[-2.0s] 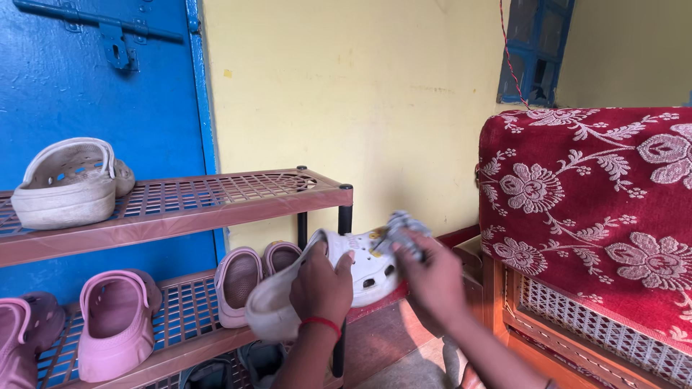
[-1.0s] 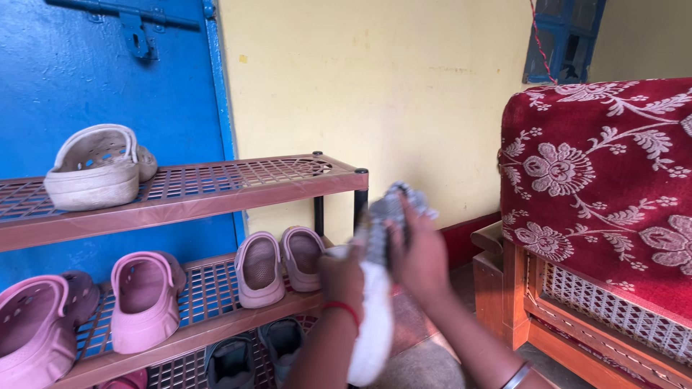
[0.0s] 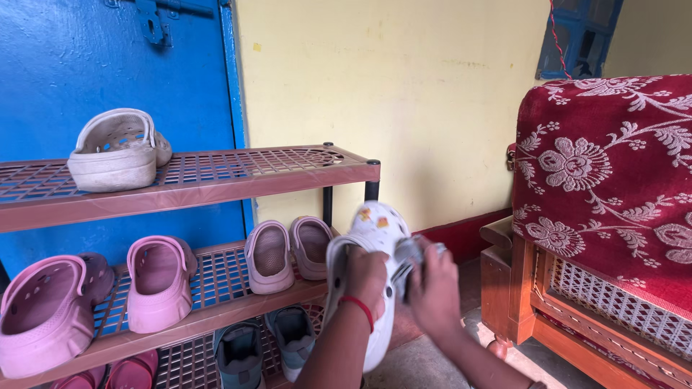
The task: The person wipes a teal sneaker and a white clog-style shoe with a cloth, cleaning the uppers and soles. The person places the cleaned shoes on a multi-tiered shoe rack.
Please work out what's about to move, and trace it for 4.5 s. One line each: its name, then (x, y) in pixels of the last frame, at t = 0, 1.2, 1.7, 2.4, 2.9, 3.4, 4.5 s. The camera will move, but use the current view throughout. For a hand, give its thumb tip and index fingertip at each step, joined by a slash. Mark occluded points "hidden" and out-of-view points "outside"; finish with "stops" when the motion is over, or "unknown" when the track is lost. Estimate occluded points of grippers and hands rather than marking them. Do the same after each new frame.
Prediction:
white clog with charms: (365, 276) (359, 272) (339, 273) (334, 252) (368, 270) (379, 257) (390, 202)
grey striped cloth: (407, 263) (388, 243) (378, 264) (376, 218) (389, 225) (401, 208) (419, 198)
left hand: (388, 257)/(383, 238) (363, 224)/(385, 252) (331, 223)/(359, 231) (350, 207)/(364, 234) (329, 209)/(380, 206) (409, 196)/(426, 206) (379, 235)/(380, 204)
right hand: (417, 264)/(421, 240) (394, 250)/(393, 230) (385, 272)/(383, 255) (380, 231)/(385, 210) (390, 227)/(383, 207) (406, 226)/(411, 185) (413, 227)/(411, 189)

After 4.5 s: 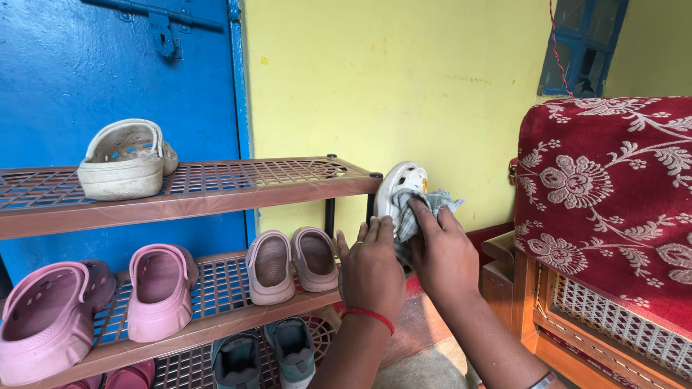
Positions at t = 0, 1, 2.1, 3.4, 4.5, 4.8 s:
white clog with charms: (395, 216) (385, 285) (356, 287) (381, 282) (339, 276) (331, 262)
grey striped cloth: (424, 213) (420, 265) (424, 267) (403, 262) (438, 224) (433, 245)
left hand: (384, 249)/(384, 218) (386, 280)/(400, 232) (373, 254)/(378, 220) (370, 262)/(379, 237) (352, 258)/(368, 235) (353, 254)/(375, 244)
right hand: (418, 242)/(415, 204) (429, 272)/(431, 245) (421, 255)/(411, 274) (398, 291)/(397, 264) (448, 238)/(451, 216) (439, 249)/(425, 230)

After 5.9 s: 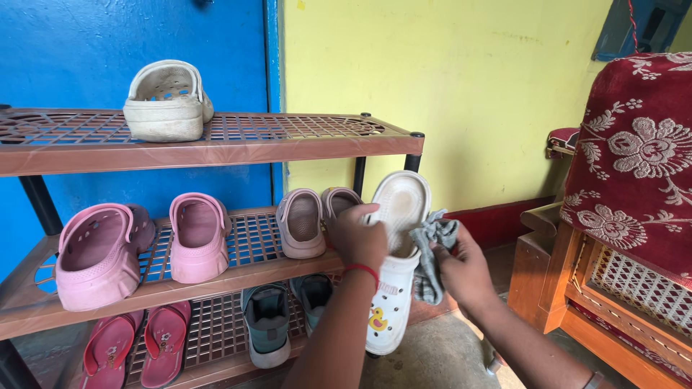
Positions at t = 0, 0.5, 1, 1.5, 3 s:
white clog with charms: (394, 263) (394, 285) (417, 304) (371, 277) (428, 263)
grey striped cloth: (431, 251) (435, 264) (452, 248) (426, 296) (483, 215)
left hand: (381, 219)/(379, 206) (442, 245)/(411, 247) (447, 233)/(416, 259) (373, 201)/(355, 222) (479, 227)/(459, 247)
right hand: (432, 246)/(428, 231) (435, 257)/(426, 244) (442, 259)/(438, 245) (427, 282)/(415, 268) (487, 218)/(493, 196)

